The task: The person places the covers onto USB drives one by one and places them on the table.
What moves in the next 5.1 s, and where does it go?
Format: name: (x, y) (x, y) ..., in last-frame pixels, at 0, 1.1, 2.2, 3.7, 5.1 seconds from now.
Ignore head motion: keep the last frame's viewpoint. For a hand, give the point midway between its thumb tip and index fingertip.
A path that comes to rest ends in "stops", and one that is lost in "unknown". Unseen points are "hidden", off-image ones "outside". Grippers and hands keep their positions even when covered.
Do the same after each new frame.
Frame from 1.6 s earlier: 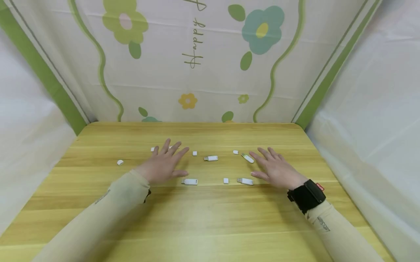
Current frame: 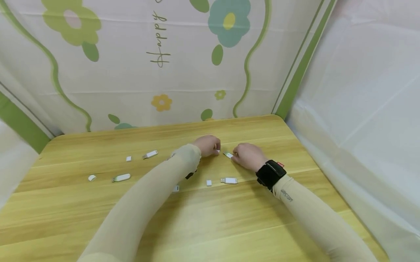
white USB drive with green trim: (229, 155) (230, 159) (208, 186) (178, 211) (178, 208)
small white USB cap: (218, 151) (202, 155) (160, 198) (165, 214) (169, 210)
left hand: (219, 153) (202, 159) (161, 201) (168, 212) (170, 210)
right hand: (234, 159) (234, 163) (213, 190) (186, 211) (185, 208)

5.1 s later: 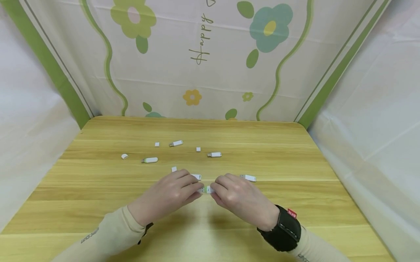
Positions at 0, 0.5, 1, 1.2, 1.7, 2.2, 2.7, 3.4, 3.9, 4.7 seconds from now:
white USB drive with green trim: (209, 190) (210, 190) (209, 189) (210, 189) (209, 189) (209, 189) (209, 188) (210, 188) (211, 188) (228, 168)
small white USB cap: (201, 191) (202, 191) (202, 190) (203, 190) (203, 189) (204, 189) (205, 189) (206, 188) (208, 188) (224, 167)
left hand: (200, 191) (201, 191) (201, 191) (202, 191) (203, 191) (203, 191) (203, 190) (206, 190) (207, 190) (224, 172)
right hand: (213, 192) (213, 192) (213, 192) (214, 192) (213, 191) (213, 192) (215, 191) (216, 191) (216, 192) (229, 172)

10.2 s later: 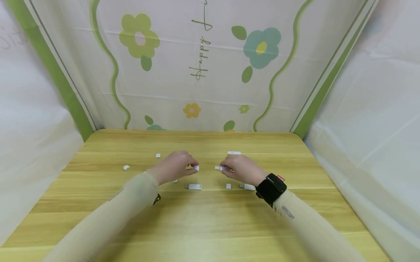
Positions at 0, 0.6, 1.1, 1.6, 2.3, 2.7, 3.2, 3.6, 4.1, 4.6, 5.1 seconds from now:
white rectangular USB drive: (221, 168) (219, 193) (212, 206) (207, 209) (207, 209) (207, 209) (206, 207) (206, 206) stops
white square USB cap: (196, 168) (192, 194) (194, 205) (195, 208) (196, 207) (197, 208) (199, 208) (199, 205) stops
left hand: (196, 172) (191, 197) (193, 207) (193, 210) (195, 209) (196, 210) (198, 209) (197, 207) (200, 206) stops
right hand: (221, 172) (220, 197) (211, 208) (206, 211) (206, 209) (205, 210) (205, 208) (206, 206) stops

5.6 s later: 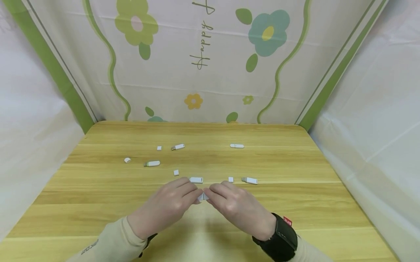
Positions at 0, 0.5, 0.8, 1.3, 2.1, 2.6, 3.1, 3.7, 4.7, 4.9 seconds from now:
white rectangular USB drive: (206, 196) (208, 195) (211, 191) (215, 180) (221, 155) (218, 145) stops
white square USB cap: (201, 197) (203, 196) (205, 191) (210, 180) (216, 155) (215, 145) stops
left hand: (201, 196) (201, 197) (203, 193) (209, 184) (216, 159) (214, 149) (213, 145) stops
right hand: (207, 198) (209, 197) (211, 193) (216, 183) (221, 158) (218, 149) stops

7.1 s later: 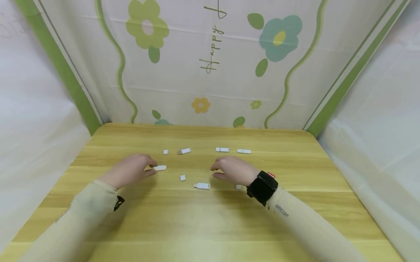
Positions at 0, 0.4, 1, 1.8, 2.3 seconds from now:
slim white USB drive: (185, 151) (185, 151) (184, 150) (193, 147) (220, 152)
small white USB cap: (165, 151) (165, 151) (166, 151) (168, 150) (182, 159)
left hand: (154, 172) (157, 157) (164, 153) (168, 153) (181, 163)
right hand: (212, 175) (195, 164) (182, 153) (194, 151) (217, 156)

